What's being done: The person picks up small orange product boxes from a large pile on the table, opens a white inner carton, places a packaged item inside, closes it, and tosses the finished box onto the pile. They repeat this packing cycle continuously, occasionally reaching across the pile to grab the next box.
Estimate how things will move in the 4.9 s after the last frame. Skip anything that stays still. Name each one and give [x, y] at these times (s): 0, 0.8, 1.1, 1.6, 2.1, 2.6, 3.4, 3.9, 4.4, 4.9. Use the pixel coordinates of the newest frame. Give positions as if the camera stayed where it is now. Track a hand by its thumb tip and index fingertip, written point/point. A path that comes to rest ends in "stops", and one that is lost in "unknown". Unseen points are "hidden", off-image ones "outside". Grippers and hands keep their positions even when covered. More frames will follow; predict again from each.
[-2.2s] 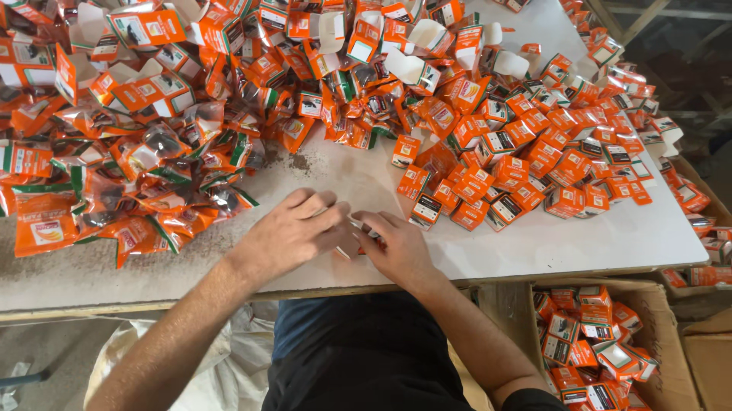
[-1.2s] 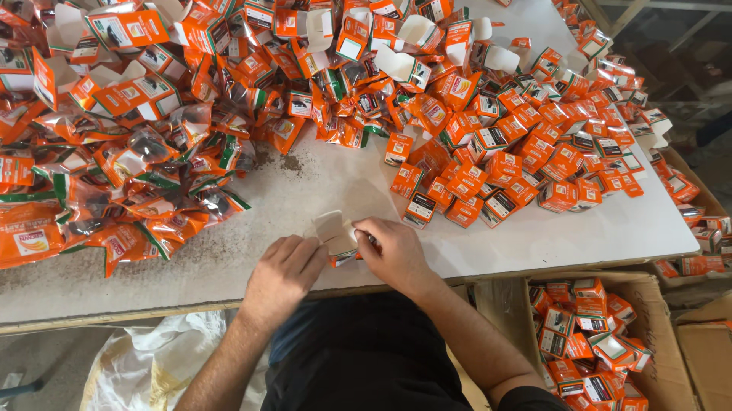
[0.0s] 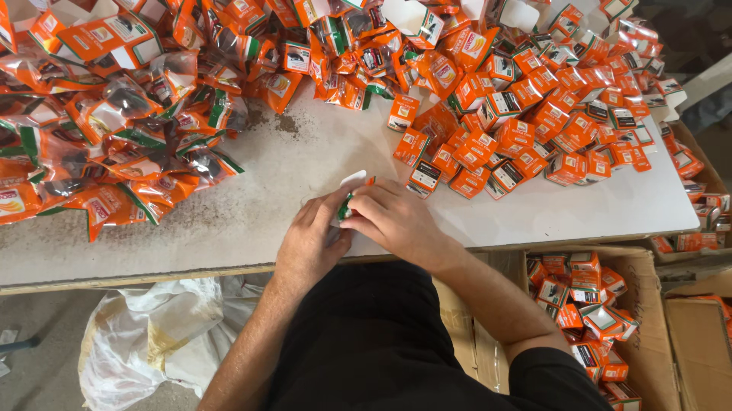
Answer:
small orange carton with white flaps: [353, 196] [357, 202] [356, 203] [358, 206] [356, 198] [359, 198] [361, 213] [363, 207] [397, 158] [397, 158]
left hand: [348, 236]/[345, 189] [353, 236]/[350, 206] [355, 234]/[345, 206] [353, 235]/[345, 205] [353, 229]/[343, 198] [352, 229]/[354, 208] [355, 233]/[342, 205] [354, 234]/[356, 214] [310, 180]/[313, 168] [161, 47]/outside
right hand: [345, 223]/[352, 206] [358, 219]/[356, 213] [360, 222]/[366, 184] [375, 197]/[373, 185] [356, 218]/[349, 192] [369, 217]/[375, 181] [362, 225]/[361, 206] [371, 232]/[363, 216] [343, 236]/[340, 186] [345, 230]/[349, 222]

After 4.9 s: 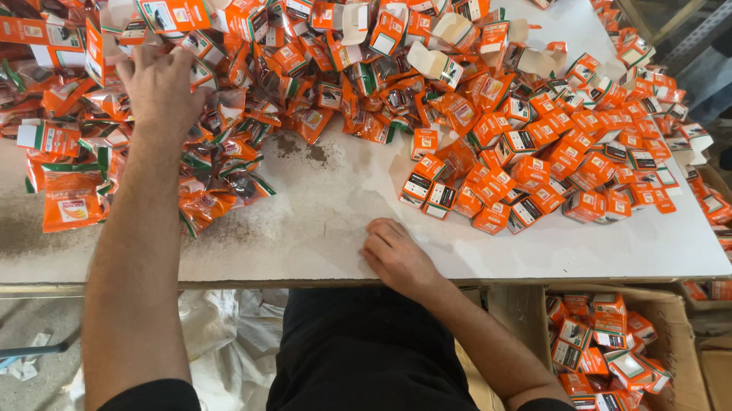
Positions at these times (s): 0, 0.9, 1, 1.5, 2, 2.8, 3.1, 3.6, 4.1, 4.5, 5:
small orange carton with white flaps: [194, 73] [390, 234] [384, 231] [367, 240] [371, 230] [377, 227] [375, 229] [377, 231] [384, 228] [377, 231] [378, 241]
left hand: [216, 88]/[194, 50] [360, 230]/[361, 225] [360, 251]/[359, 230] [349, 265]/[356, 242] [374, 274]/[360, 231] [374, 255]/[376, 216] [373, 259]/[372, 226] [373, 266]/[369, 227] [376, 255]/[378, 233] [375, 256]/[374, 239] [370, 259]/[360, 227]
right hand: [363, 255]/[367, 247] [399, 238]/[400, 224] [400, 231]/[403, 220] [384, 236]/[381, 220] [382, 226]/[393, 227] [380, 246]/[379, 223] [376, 236]/[383, 230] [375, 258]/[384, 226] [402, 243]/[414, 216] [388, 239]/[389, 220] [378, 265]/[377, 233]

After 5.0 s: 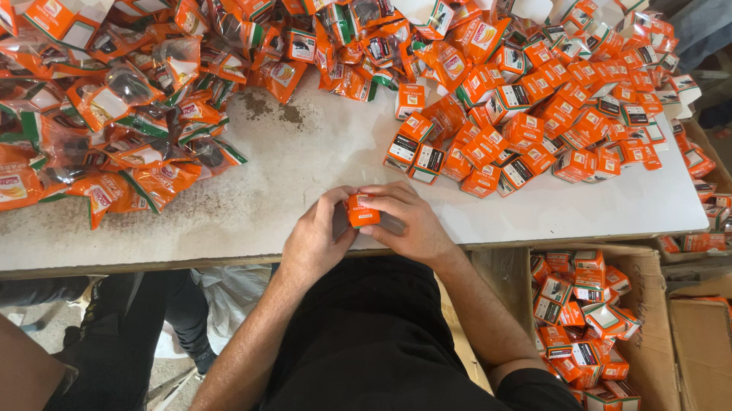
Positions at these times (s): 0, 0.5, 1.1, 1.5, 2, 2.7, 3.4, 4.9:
small orange carton with white flaps: [363, 210] [362, 206] [405, 155] stops
small orange carton with white flaps: [65, 19] [65, 19] [65, 19] [65, 19] [65, 19] [248, 121] [363, 222] [360, 205]
orange plastic packet: hidden hidden hidden hidden [288, 163] hidden hidden [367, 207]
bunch of orange and clear plastic packets: [151, 144] [151, 144] [154, 138] [189, 140] [234, 137] [223, 151] stops
left hand: [355, 227]/[343, 195] [357, 230]/[360, 213] [177, 119]/[90, 64] [209, 126]/[164, 91] [273, 123]/[223, 97] [280, 165]/[259, 121] [356, 247]/[344, 220] [360, 234]/[368, 190]
right hand: [363, 234]/[361, 201] [369, 223]/[364, 210] [399, 184]/[397, 154] [361, 200]/[357, 181] [296, 199]/[281, 165] [390, 211]/[371, 201] [379, 205]/[383, 203] [372, 215]/[375, 197]

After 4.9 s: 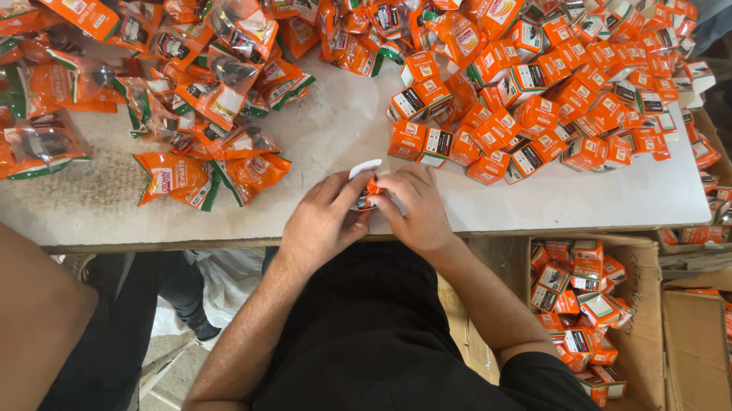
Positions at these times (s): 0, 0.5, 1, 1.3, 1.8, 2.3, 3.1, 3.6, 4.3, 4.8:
small orange carton with white flaps: [364, 190] [367, 189] [371, 185] [370, 188] [373, 201] [373, 199] [551, 188] [590, 176] [578, 168] hidden
bunch of closed orange boxes: [535, 110] [535, 110] [535, 110] [535, 110] [535, 110] [535, 110] [535, 110] [548, 110] [568, 116] [597, 91]
left hand: [359, 218]/[370, 172] [357, 213]/[346, 176] [359, 212]/[362, 194] [362, 212]/[361, 193] [362, 217]/[353, 206] [360, 215]/[350, 188] [420, 176]/[428, 89] [426, 182]/[441, 135] [525, 202]/[539, 117] [589, 168]/[589, 86]
right hand: [373, 199]/[377, 181] [363, 218]/[366, 183] [367, 213]/[366, 179] [391, 201]/[399, 165] [378, 208]/[385, 169] [371, 212]/[363, 192] [534, 199]/[559, 177] [453, 152]/[483, 116] [541, 173]/[600, 140] [585, 121]/[635, 93]

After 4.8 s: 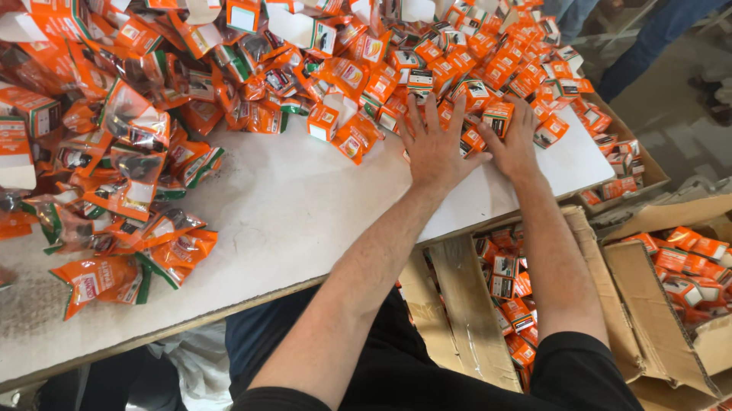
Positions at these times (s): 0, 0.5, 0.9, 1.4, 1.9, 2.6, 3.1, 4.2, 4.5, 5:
small orange carton with white flaps: [304, 32] [304, 32] [304, 32] [325, 65] [264, 200] [297, 245] [295, 236] [288, 227] stops
orange plastic packet: [345, 75] [340, 94] [326, 126] [302, 138] [340, 241] [325, 223] [317, 228] [287, 237] [280, 235] [286, 233]
left hand: [491, 160]/[463, 94] [316, 138]/[338, 102] [331, 206]/[339, 163] [338, 95]/[336, 70] [293, 222]/[267, 199] [294, 270]/[290, 246] [302, 258]/[283, 238] [302, 253]/[291, 221] [299, 251]/[280, 215] [296, 251]/[289, 235]
right hand: [476, 122]/[505, 89] [451, 149]/[464, 124] [398, 175]/[401, 150] [295, 158]/[293, 121] [337, 246]/[330, 234] [316, 221]/[319, 207] [307, 217]/[309, 202] [308, 241]/[302, 218] [300, 242]/[297, 220] [309, 243]/[302, 213]

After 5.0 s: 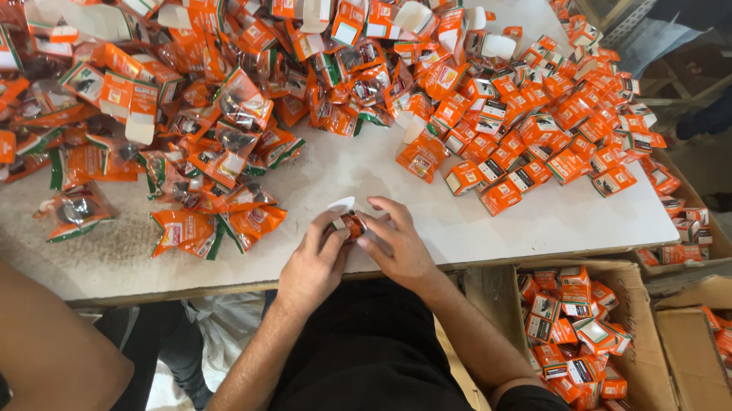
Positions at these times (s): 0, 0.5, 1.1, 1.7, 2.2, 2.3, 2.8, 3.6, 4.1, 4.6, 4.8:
small orange carton with white flaps: [348, 221] [344, 222] [354, 235] [378, 222] [463, 178] stops
small orange carton with white flaps: [415, 116] [415, 116] [415, 116] [415, 116] [420, 123] [418, 115] [314, 247] [355, 236] stops
orange plastic packet: [422, 156] [422, 156] [422, 156] [422, 156] [417, 148] [417, 147] [406, 178] [383, 240] [382, 238] [395, 237] [418, 235]
left hand: [348, 247]/[346, 231] [343, 250]/[341, 235] [349, 254]/[336, 231] [354, 239]/[364, 221] [430, 112]/[433, 104] [416, 111]/[425, 93] [304, 248]/[298, 226] [340, 247]/[340, 240] [334, 240]/[327, 237] [352, 253]/[346, 216] [353, 254]/[347, 215]
right hand: [361, 243]/[360, 213] [354, 245]/[349, 218] [354, 251]/[351, 229] [378, 239]/[372, 228] [402, 180]/[406, 147] [394, 167]/[406, 129] [391, 223]/[396, 218] [365, 233]/[374, 216] [369, 226]/[371, 211] [396, 252]/[395, 218] [411, 242]/[411, 224]

